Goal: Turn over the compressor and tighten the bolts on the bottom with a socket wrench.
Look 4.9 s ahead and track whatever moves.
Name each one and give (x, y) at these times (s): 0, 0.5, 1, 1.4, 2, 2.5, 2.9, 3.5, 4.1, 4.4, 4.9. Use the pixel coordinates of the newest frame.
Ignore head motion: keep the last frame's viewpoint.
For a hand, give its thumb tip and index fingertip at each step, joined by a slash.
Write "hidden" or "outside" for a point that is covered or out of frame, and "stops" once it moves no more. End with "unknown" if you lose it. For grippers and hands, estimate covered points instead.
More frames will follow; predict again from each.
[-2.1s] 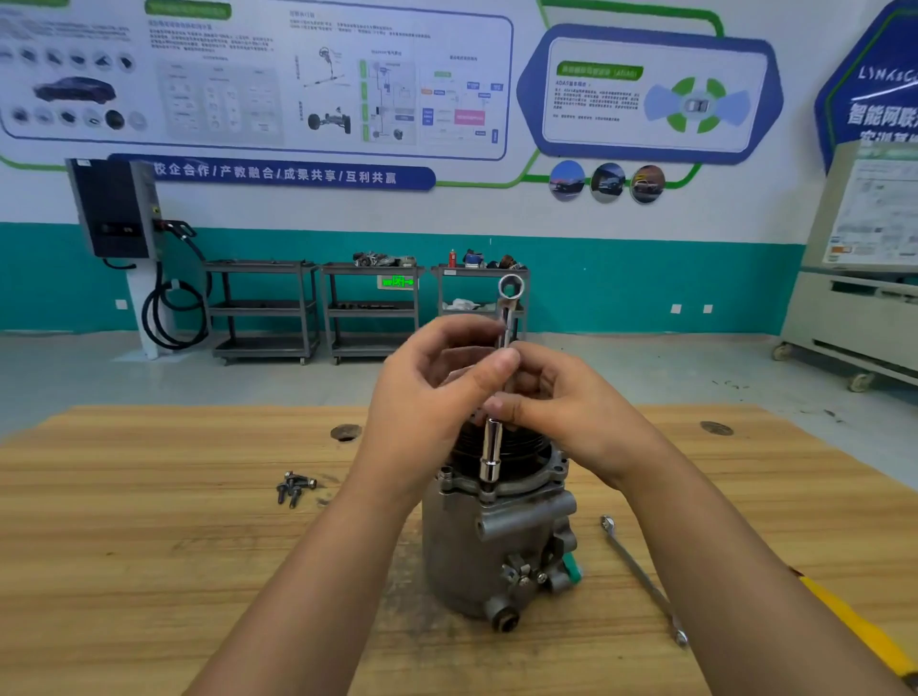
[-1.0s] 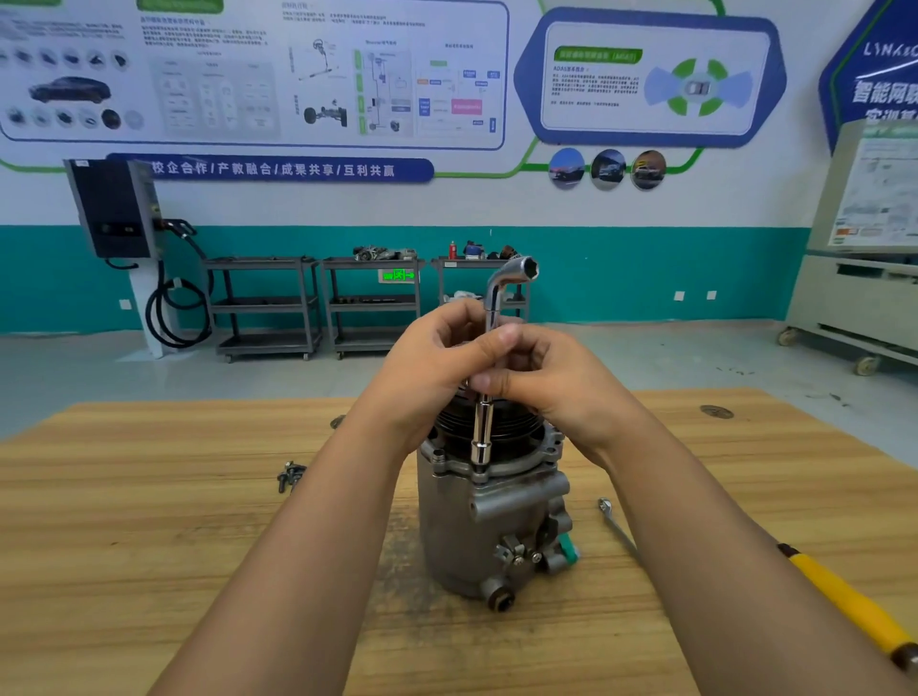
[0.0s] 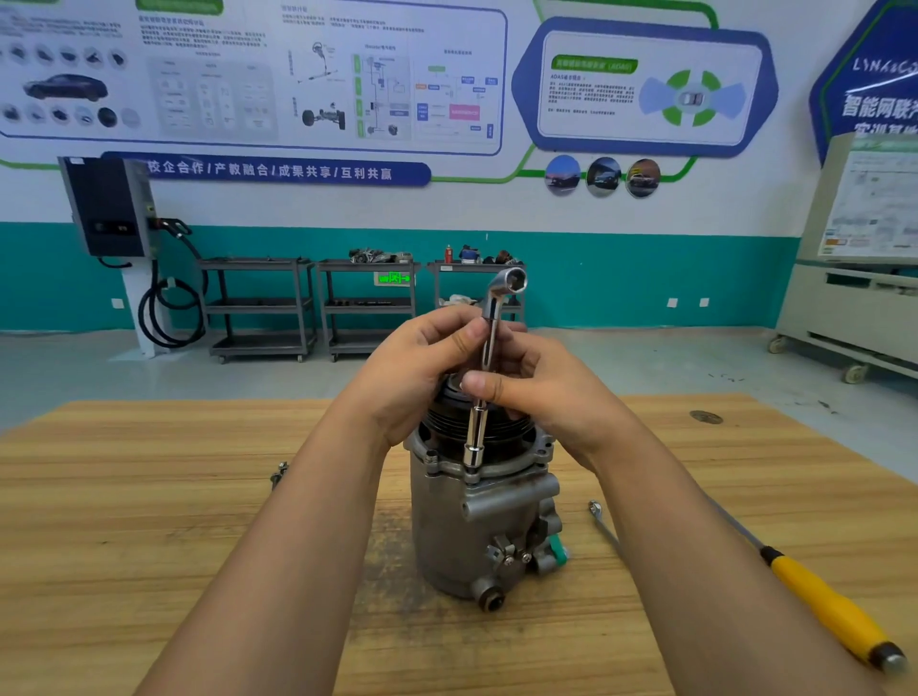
left hand: (486, 329)/(508, 339) (490, 342)/(496, 339) (493, 336)/(505, 347) (483, 327)/(516, 346) (480, 328)/(507, 348) (483, 332)/(504, 345) (490, 334)/(505, 345) (492, 326)/(511, 341) (481, 328)/(499, 340) (502, 342)/(498, 347) (492, 325)/(506, 345)
right hand: (457, 380)/(449, 349) (454, 393)/(452, 366) (458, 391)/(454, 360) (469, 381)/(454, 363) (463, 384)/(451, 374) (467, 383)/(454, 373) (458, 386)/(454, 376) (462, 378)/(453, 368) (461, 376)/(453, 371) (450, 381)/(448, 367) (456, 376)/(446, 362)

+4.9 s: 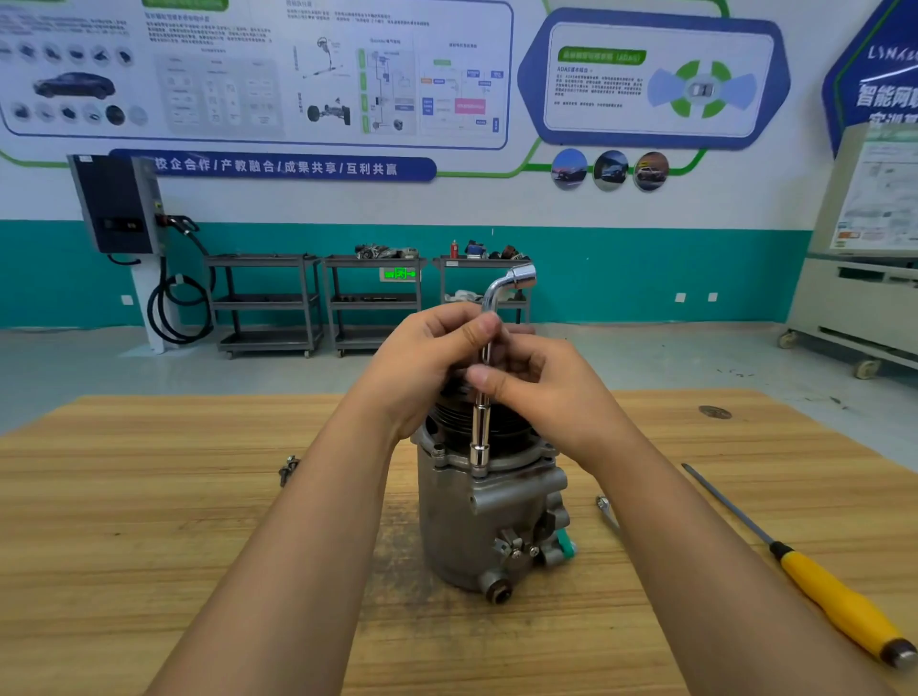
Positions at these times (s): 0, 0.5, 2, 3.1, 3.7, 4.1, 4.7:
L-shaped chrome socket wrench: (485, 364) (482, 365) (488, 378) (489, 368) (508, 343) (511, 343) (534, 335)
small steel bolt: hidden hidden hidden hidden hidden (305, 467) (337, 426)
left hand: (499, 319)/(513, 339) (500, 337)/(512, 344) (522, 259)/(504, 269) (483, 290)/(505, 293) (296, 472)/(288, 446) (298, 482)/(297, 470) (341, 427)/(343, 415)
right hand: (463, 370)/(452, 356) (459, 379)/(457, 356) (465, 383)/(469, 377) (467, 381)/(458, 375) (498, 337)/(480, 355) (499, 338)/(484, 355) (525, 333)/(506, 342)

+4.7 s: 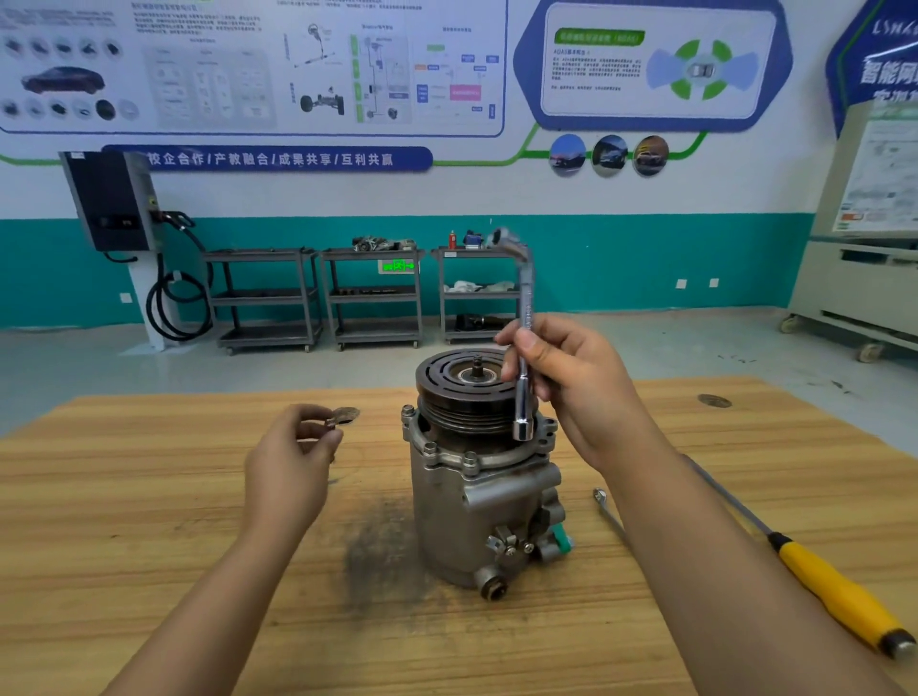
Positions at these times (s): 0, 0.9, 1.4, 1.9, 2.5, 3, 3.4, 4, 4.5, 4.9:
L-shaped chrome socket wrench: (525, 330) (662, 390) (640, 393) (603, 325) (572, 322) (559, 327) (548, 337) (555, 338) stops
small steel bolt: (330, 425) hidden hidden (552, 428) (546, 429) (543, 435) hidden hidden hidden hidden
left hand: (334, 425)/(336, 414) (552, 435)/(534, 422) (544, 432)/(535, 424) (541, 435)/(537, 418) (542, 439)/(523, 429) (540, 438)/(520, 437) (538, 442)/(516, 446) (539, 445)/(521, 436) (510, 433)/(444, 364) (513, 438)/(445, 371)
right hand: (515, 328)/(495, 338) (652, 385)/(625, 371) (622, 391)/(617, 383) (594, 326)/(577, 326) (562, 313)/(556, 314) (549, 317)/(541, 320) (535, 341)/(533, 340) (543, 358)/(537, 350) (538, 358)/(531, 352) (545, 360)/(529, 356)

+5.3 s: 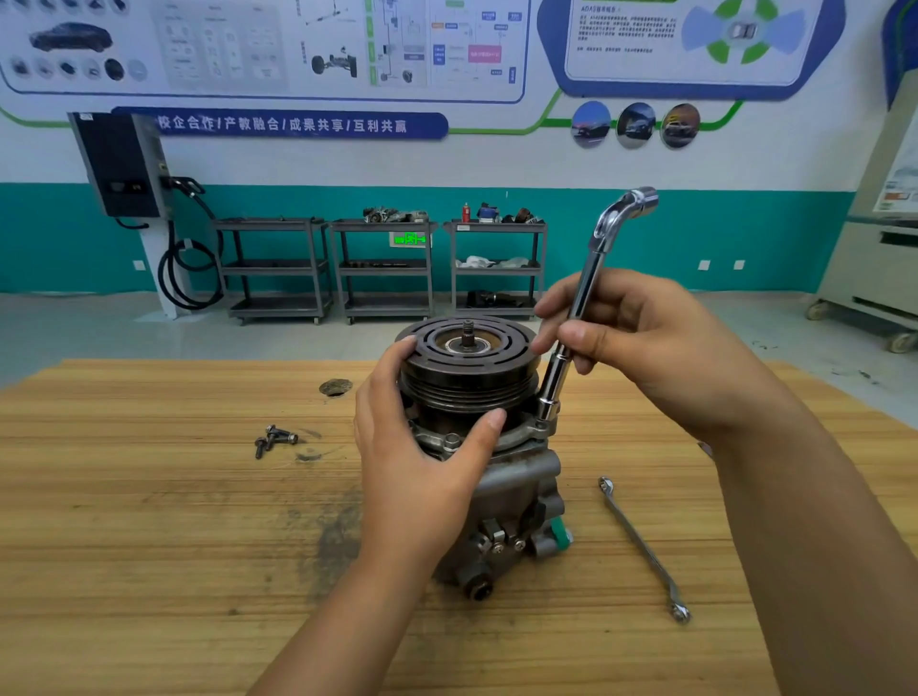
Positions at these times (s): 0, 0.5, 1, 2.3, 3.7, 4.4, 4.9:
L-shaped chrome socket wrench: (579, 304) (559, 300) (566, 300) (562, 302) (567, 306) (564, 307) (572, 308)
right hand: (553, 327)/(535, 308) (527, 330)/(532, 308) (524, 331)/(527, 314) (538, 335)/(523, 324) (549, 338)/(533, 324) (538, 336)/(524, 319) (546, 333)/(531, 321)

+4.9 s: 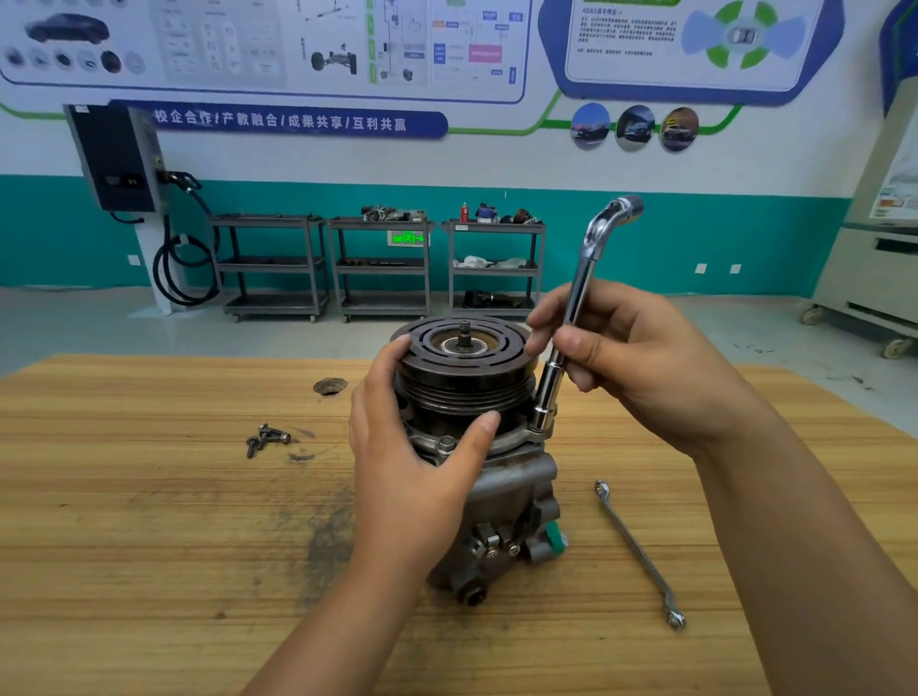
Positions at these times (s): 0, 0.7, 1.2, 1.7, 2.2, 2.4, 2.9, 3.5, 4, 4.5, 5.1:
L-shaped chrome socket wrench: (572, 310) (563, 310) (566, 313) (561, 310) (561, 306) (569, 307) (553, 313) (457, 323) (439, 246) (498, 316) (522, 310)
left hand: (497, 424)/(421, 335) (496, 421)/(419, 336) (497, 421)/(419, 336) (499, 421)/(421, 335) (553, 272)/(450, 184) (515, 172)/(574, 210) (509, 157)/(578, 198) (532, 184)/(500, 219) (443, 79)/(422, 96) (329, 296)/(348, 317) (258, 441)/(254, 429)
right hand: (545, 335)/(530, 322) (526, 341)/(529, 318) (531, 335)/(519, 328) (546, 323)/(523, 320) (535, 331)/(526, 326) (539, 329)/(535, 327) (526, 329)/(540, 332) (516, 341)/(517, 351) (514, 312)/(492, 310) (489, 377)/(490, 368) (512, 355)/(505, 349)

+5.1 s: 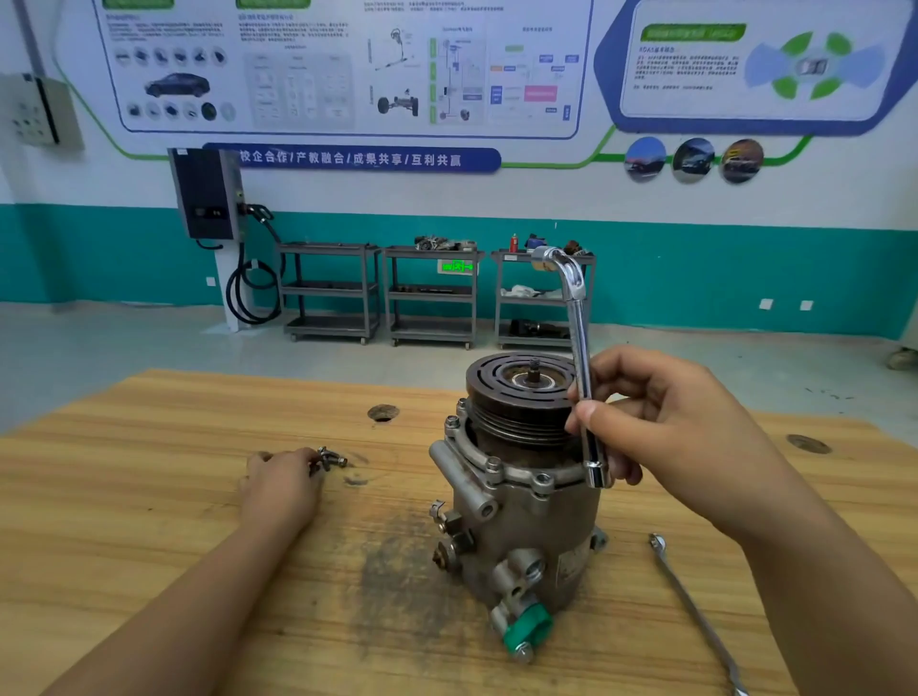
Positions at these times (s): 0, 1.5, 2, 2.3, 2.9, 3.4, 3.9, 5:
L-shaped chrome socket wrench: (582, 362) (589, 349) (588, 349) (572, 351) (554, 360) (550, 361) (561, 363) (569, 365)
small steel bolt: (316, 464) hidden (543, 470) (542, 475) hidden hidden hidden hidden
left hand: (316, 462)/(313, 450) (552, 459)/(552, 443) (547, 478)/(536, 440) (547, 479)/(535, 448) (554, 482)/(543, 456) (559, 493)/(546, 452) (541, 462)/(546, 450) (596, 347)/(575, 330)
right hand: (571, 403)/(565, 399) (577, 371)/(564, 343) (574, 364)/(567, 324) (564, 372)/(545, 342) (539, 352)/(528, 352) (531, 370)/(528, 343) (542, 357)/(518, 354) (523, 380)/(515, 347)

